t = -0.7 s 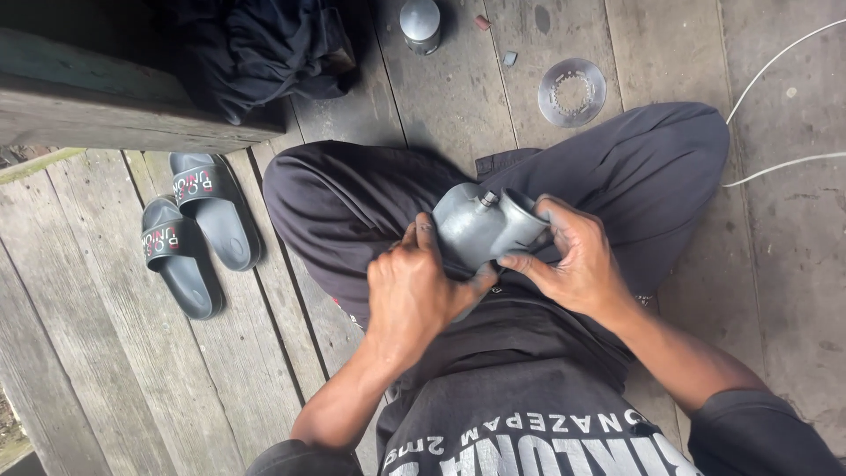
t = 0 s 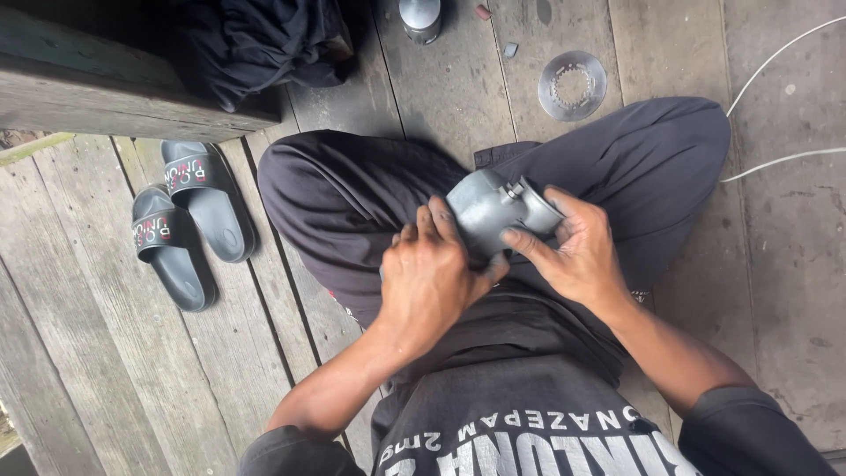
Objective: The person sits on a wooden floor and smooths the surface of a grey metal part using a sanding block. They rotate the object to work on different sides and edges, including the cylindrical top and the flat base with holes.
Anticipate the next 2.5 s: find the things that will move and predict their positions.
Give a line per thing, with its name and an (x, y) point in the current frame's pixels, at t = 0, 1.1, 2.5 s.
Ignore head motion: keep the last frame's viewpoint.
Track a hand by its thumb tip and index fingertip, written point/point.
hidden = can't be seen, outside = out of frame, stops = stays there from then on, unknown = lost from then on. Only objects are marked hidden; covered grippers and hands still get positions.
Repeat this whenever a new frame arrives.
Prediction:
grey metal part: (486, 222) (492, 249) (489, 251)
small grey sanding piece: hidden (564, 232) (583, 185)
left hand: (500, 265)/(430, 203) (506, 284)/(438, 224) (446, 235)/(469, 243)
right hand: (492, 239)/(531, 236) (533, 236)/(566, 260) (587, 180)/(573, 196)

